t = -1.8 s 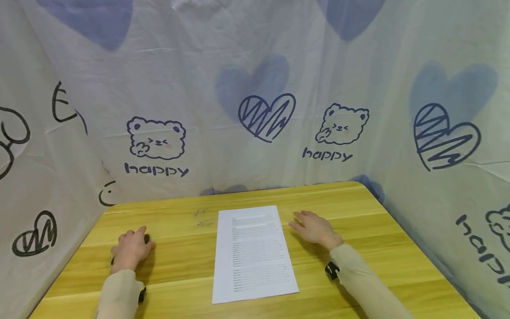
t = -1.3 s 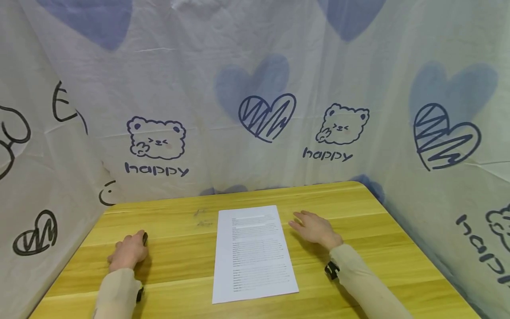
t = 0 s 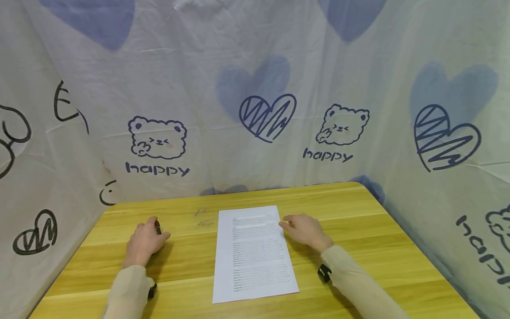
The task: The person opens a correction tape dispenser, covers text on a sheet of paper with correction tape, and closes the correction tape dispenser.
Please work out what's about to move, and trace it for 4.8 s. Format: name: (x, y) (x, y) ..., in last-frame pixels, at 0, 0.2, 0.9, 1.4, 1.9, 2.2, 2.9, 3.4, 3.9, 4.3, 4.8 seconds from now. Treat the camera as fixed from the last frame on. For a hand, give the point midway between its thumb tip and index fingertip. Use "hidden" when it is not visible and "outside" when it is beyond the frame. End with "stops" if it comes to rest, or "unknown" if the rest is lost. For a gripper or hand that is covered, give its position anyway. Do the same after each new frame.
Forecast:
black and yellow correction tape dispenser: (155, 238) (166, 239) (202, 230) (223, 227) (240, 221) (248, 218) (256, 216) (258, 216) (263, 214) (269, 211) (269, 212)
small black dispenser cap: (157, 223) (164, 220) (195, 209) (211, 210) (220, 213) (227, 216) (235, 215) (233, 217) (222, 219) (205, 226) (190, 235)
left hand: (165, 222) (174, 219) (202, 204) (220, 206) (231, 209) (236, 212) (241, 213) (239, 213) (229, 217) (213, 223) (196, 235)
right hand: (278, 219) (276, 219) (264, 223) (255, 225) (247, 216) (251, 212) (252, 208) (254, 209) (260, 209) (266, 204) (264, 206)

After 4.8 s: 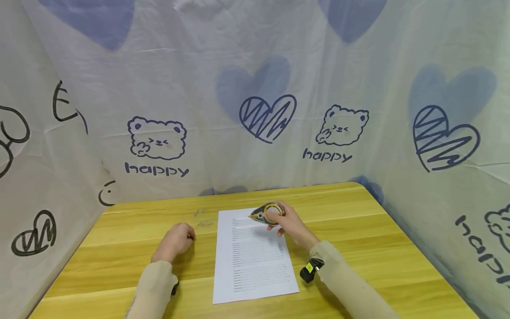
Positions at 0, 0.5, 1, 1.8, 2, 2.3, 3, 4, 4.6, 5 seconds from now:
black and yellow correction tape dispenser: (269, 213) (270, 211) (267, 211) (268, 217) (269, 218) (267, 222) (257, 226) (252, 225) stops
left hand: (196, 235) (195, 236) (208, 228) (237, 246) stops
right hand: (264, 206) (264, 207) (262, 208) (260, 217) (260, 219) (260, 225) (253, 230) stops

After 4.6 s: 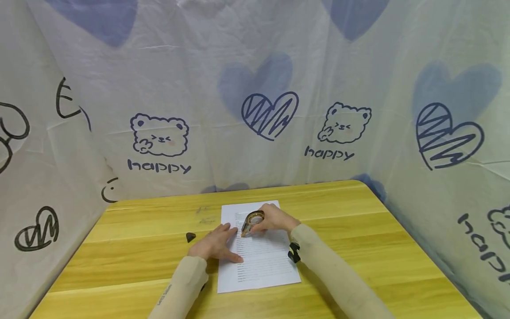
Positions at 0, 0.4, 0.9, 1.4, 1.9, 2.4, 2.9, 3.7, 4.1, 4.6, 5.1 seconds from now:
black and yellow correction tape dispenser: (253, 222) (255, 221) (256, 221) (258, 220) (259, 221) (261, 220) (263, 221) (269, 220) (274, 220) stops
right hand: (252, 224) (253, 224) (254, 223) (256, 224) (259, 225) (259, 225) (263, 225) (268, 223) (273, 223) stops

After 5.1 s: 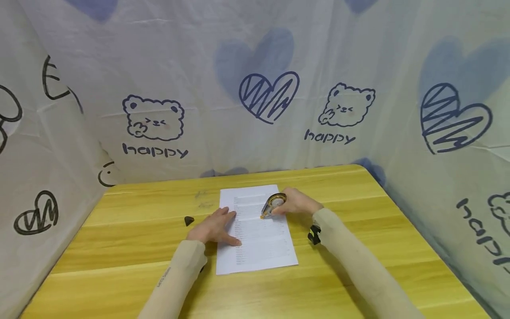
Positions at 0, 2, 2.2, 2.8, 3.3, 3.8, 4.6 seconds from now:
black and yellow correction tape dispenser: (274, 204) (283, 203) (282, 204) (287, 200) (285, 198) (283, 195) (278, 194)
right hand: (272, 208) (281, 209) (280, 208) (282, 207) (279, 204) (275, 199) (272, 196)

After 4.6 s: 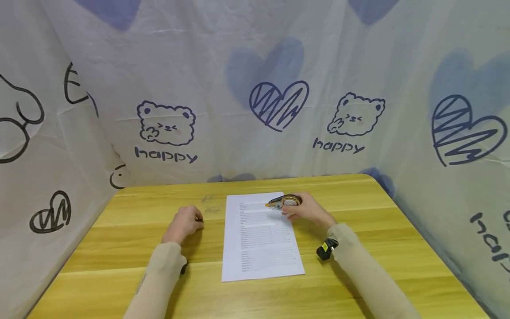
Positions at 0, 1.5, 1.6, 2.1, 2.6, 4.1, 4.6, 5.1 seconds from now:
black and yellow correction tape dispenser: (285, 202) (271, 202) (270, 202) (267, 203) (266, 205) (261, 211) (248, 212) (236, 214)
small black dispenser cap: (198, 219) (238, 203) (240, 203) (245, 204) (245, 205) (241, 206) (238, 195) (235, 192)
left hand: (205, 219) (243, 202) (244, 201) (250, 202) (250, 205) (246, 202) (241, 191) (236, 190)
right hand: (279, 204) (263, 203) (262, 204) (259, 204) (258, 205) (253, 209) (248, 211) (246, 211)

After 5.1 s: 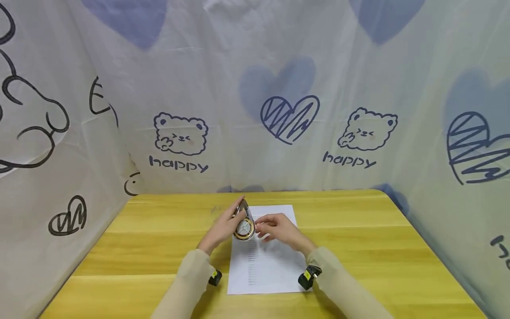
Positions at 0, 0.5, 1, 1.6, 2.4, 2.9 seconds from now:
black and yellow correction tape dispenser: (244, 225) (227, 229) (203, 233) (182, 239) (172, 243) (170, 244)
small black dispenser cap: (243, 203) (233, 209) (211, 215) (188, 222) (180, 227) (179, 227)
left hand: (244, 201) (237, 206) (216, 211) (195, 218) (183, 227) (181, 230)
right hand: (254, 222) (261, 222) (274, 220) (285, 216) (290, 214) (292, 214)

